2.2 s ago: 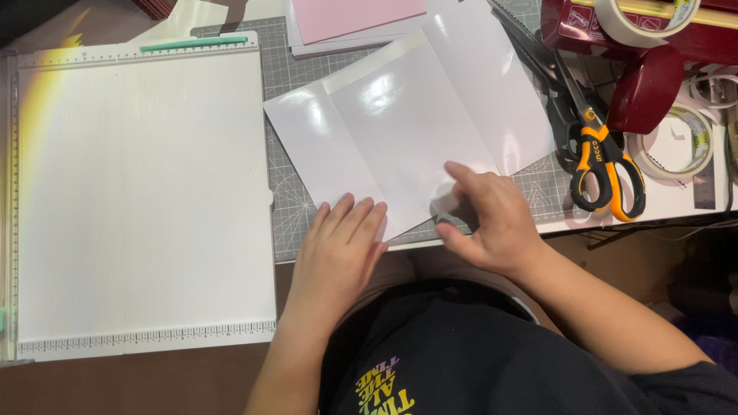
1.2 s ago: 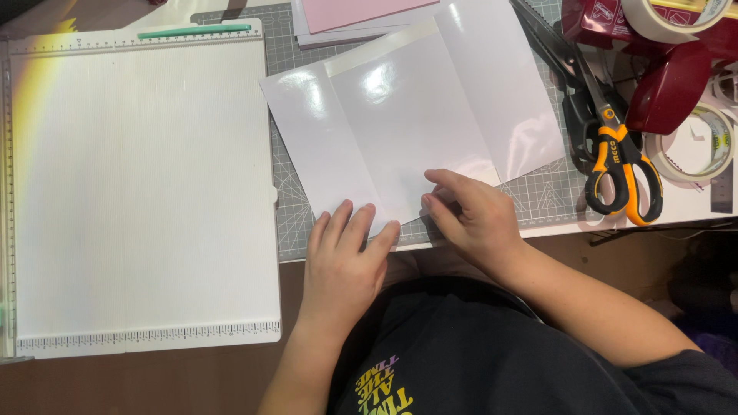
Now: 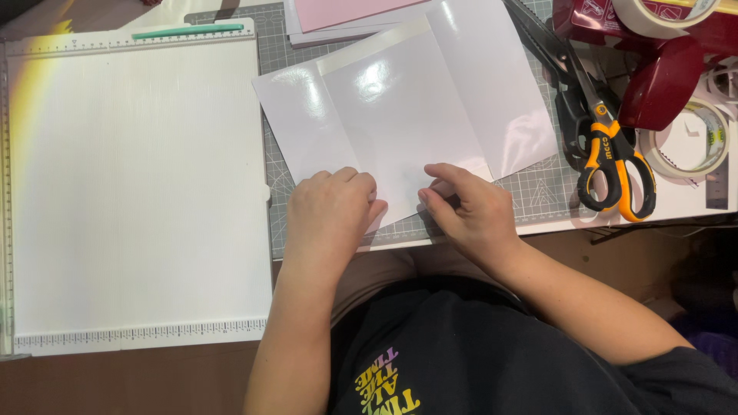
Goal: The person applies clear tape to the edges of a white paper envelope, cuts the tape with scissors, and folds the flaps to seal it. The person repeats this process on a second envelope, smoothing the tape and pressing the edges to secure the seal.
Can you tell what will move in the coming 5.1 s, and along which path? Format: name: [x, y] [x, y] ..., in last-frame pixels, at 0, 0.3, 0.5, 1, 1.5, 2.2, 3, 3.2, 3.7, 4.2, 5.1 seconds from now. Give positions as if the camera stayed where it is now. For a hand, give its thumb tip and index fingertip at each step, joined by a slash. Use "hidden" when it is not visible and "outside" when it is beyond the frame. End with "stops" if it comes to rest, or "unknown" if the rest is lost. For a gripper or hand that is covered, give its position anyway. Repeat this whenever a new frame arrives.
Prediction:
glossy paper envelope with red printed outside: [404, 119] [404, 118] [406, 119] [406, 119] [407, 120] [409, 119] [399, 122] [400, 117] [401, 116] [393, 119] [392, 131]
white tape backing strip: [442, 189] [442, 189] [443, 189] [443, 189] [445, 190] [710, 94] hidden hidden hidden hidden hidden
right hand: [428, 191]/[428, 170] [428, 191]/[428, 169] [429, 191]/[429, 170] [429, 191]/[429, 171] [430, 193]/[431, 172] [731, 122]/outside [416, 190]/[416, 183] [395, 193]/[394, 187] [394, 197]/[398, 194] [377, 170]/[379, 171] [512, 110]/[542, 52]

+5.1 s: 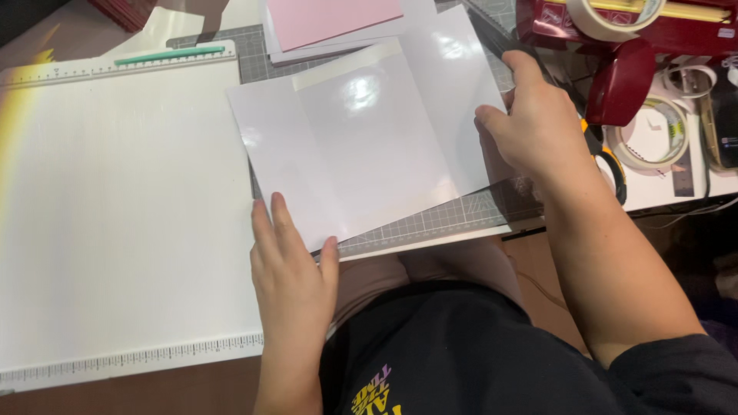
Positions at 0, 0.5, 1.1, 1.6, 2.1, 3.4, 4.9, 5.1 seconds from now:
glossy paper envelope with red printed outside: [375, 136] [374, 154] [400, 131] [381, 151] [396, 159] [402, 162] [402, 148] [397, 145]
left hand: [329, 240]/[276, 197] [236, 136]/[237, 94] [302, 56]/outside [382, 256]/[366, 239] [357, 186]/[318, 151] [361, 179]/[311, 145] [405, 261]/[376, 210] [405, 275]/[395, 225]
right hand: [487, 111]/[510, 56] [501, 217]/[480, 201] [482, 209]/[468, 204] [440, 237]/[427, 205] [429, 217]/[418, 186] [375, 141]/[361, 131] [377, 153]/[358, 144] [377, 162]/[367, 141]

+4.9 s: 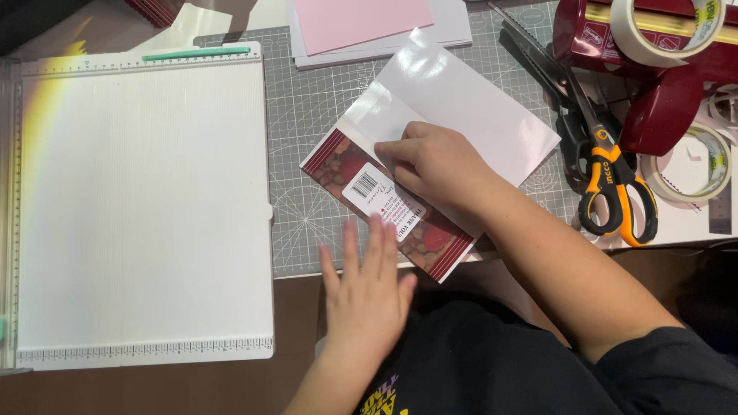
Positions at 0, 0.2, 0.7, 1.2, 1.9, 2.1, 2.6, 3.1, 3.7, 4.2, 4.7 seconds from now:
glossy paper envelope with red printed outside: [421, 161] [416, 160] [424, 126] [431, 130] [432, 129] [433, 130] [431, 142] [431, 160] [434, 154] [438, 154] [445, 157]
white tape backing strip: [367, 141] [367, 141] [367, 141] [367, 141] [367, 141] [367, 141] [367, 141] [398, 190] hidden hidden hidden
left hand: [415, 276]/[389, 223] [414, 291]/[408, 241] [396, 211]/[355, 166] [386, 235]/[369, 178] [401, 224]/[353, 173] [386, 189]/[323, 148] [356, 197]/[349, 176] [350, 211]/[355, 199] [362, 218]/[371, 202] [373, 216]/[377, 199] [374, 211]/[380, 199]
right hand: [395, 165]/[376, 153] [395, 176]/[386, 153] [479, 225]/[470, 212] [361, 280]/[357, 183] [463, 278]/[502, 193] [464, 274]/[505, 194] [447, 238]/[451, 210] [363, 200]/[358, 195] [370, 192]/[367, 194] [382, 191]/[376, 195] [386, 197]/[380, 199]

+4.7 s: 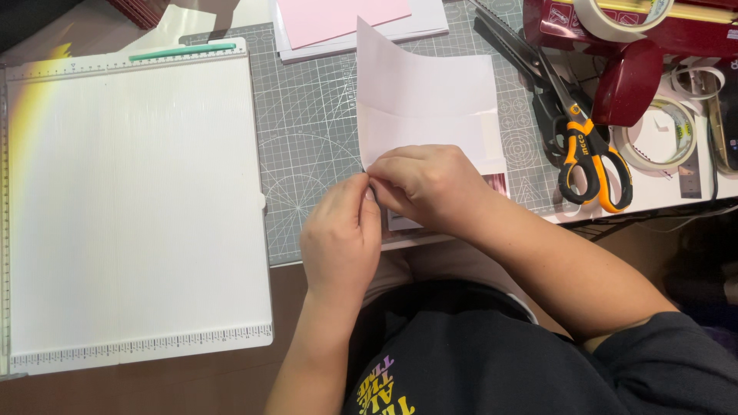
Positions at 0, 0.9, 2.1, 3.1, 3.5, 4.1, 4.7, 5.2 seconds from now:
glossy paper envelope with red printed outside: [429, 133] [442, 128] [416, 159] [400, 157] [412, 130] [408, 152] [404, 155] [384, 157]
white tape backing strip: hidden [402, 182] outside [694, 80] stops
left hand: [365, 190]/[370, 179] [381, 200]/[380, 176] [322, 107]/[332, 82] [365, 136]/[333, 99] [356, 111]/[339, 72] [360, 127]/[344, 92] [368, 132]/[347, 91] [367, 131]/[343, 89]
right hand: [375, 175]/[370, 177] [381, 173]/[387, 176] outside [476, 115]/[510, 63] [492, 101]/[492, 96] [480, 107]/[470, 101] [466, 68]/[449, 64] [400, 103]/[392, 90]

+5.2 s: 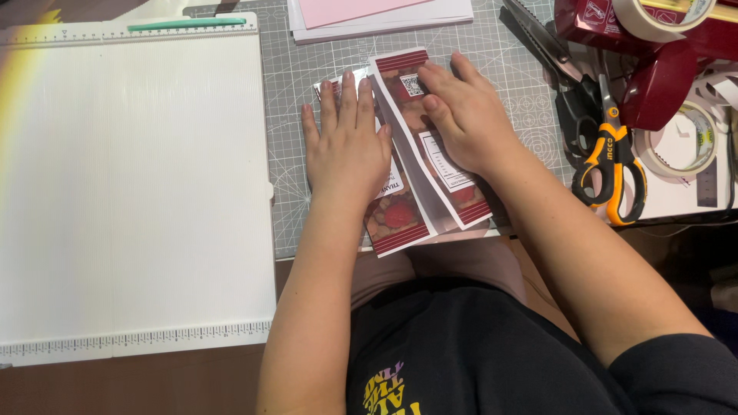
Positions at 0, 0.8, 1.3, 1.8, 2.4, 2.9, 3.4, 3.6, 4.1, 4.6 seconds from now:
left hand: [387, 124]/[363, 78] [386, 124]/[362, 79] [385, 124]/[360, 79] [378, 137]/[359, 78] [382, 131]/[359, 79] [380, 136]/[361, 79] [408, 146]/[385, 97] [424, 161]/[409, 111] [431, 94]/[413, 54] [460, 95]/[420, 50]
right hand: [428, 97]/[415, 82] [423, 94]/[409, 62] [406, 105]/[384, 68] [401, 111]/[367, 82] [418, 151]/[388, 123] [436, 205]/[405, 179] [463, 261]/[433, 232] [465, 260]/[434, 231] [471, 258]/[437, 228] [463, 217]/[440, 191]

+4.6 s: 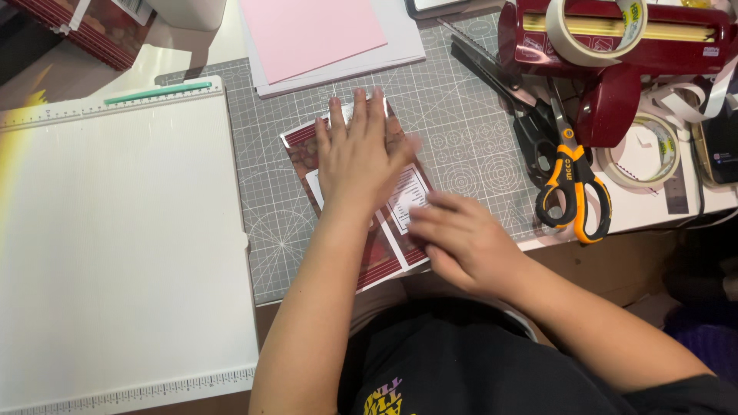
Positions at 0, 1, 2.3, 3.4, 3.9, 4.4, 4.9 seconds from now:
glossy paper envelope with red printed outside: [364, 191] [365, 188] [369, 186] [372, 191] [362, 174] stops
left hand: [411, 134]/[374, 92] [402, 136]/[389, 100] [420, 186]/[391, 140] [438, 269]/[453, 239] [433, 258]/[408, 215] [421, 276]/[380, 228] [364, 289]/[338, 254]
right hand: [428, 249]/[405, 224] [413, 206]/[419, 163] [377, 105]/[370, 80] [380, 104]/[381, 76] [381, 154]/[383, 129] [362, 194]/[387, 128] [349, 238]/[336, 203]

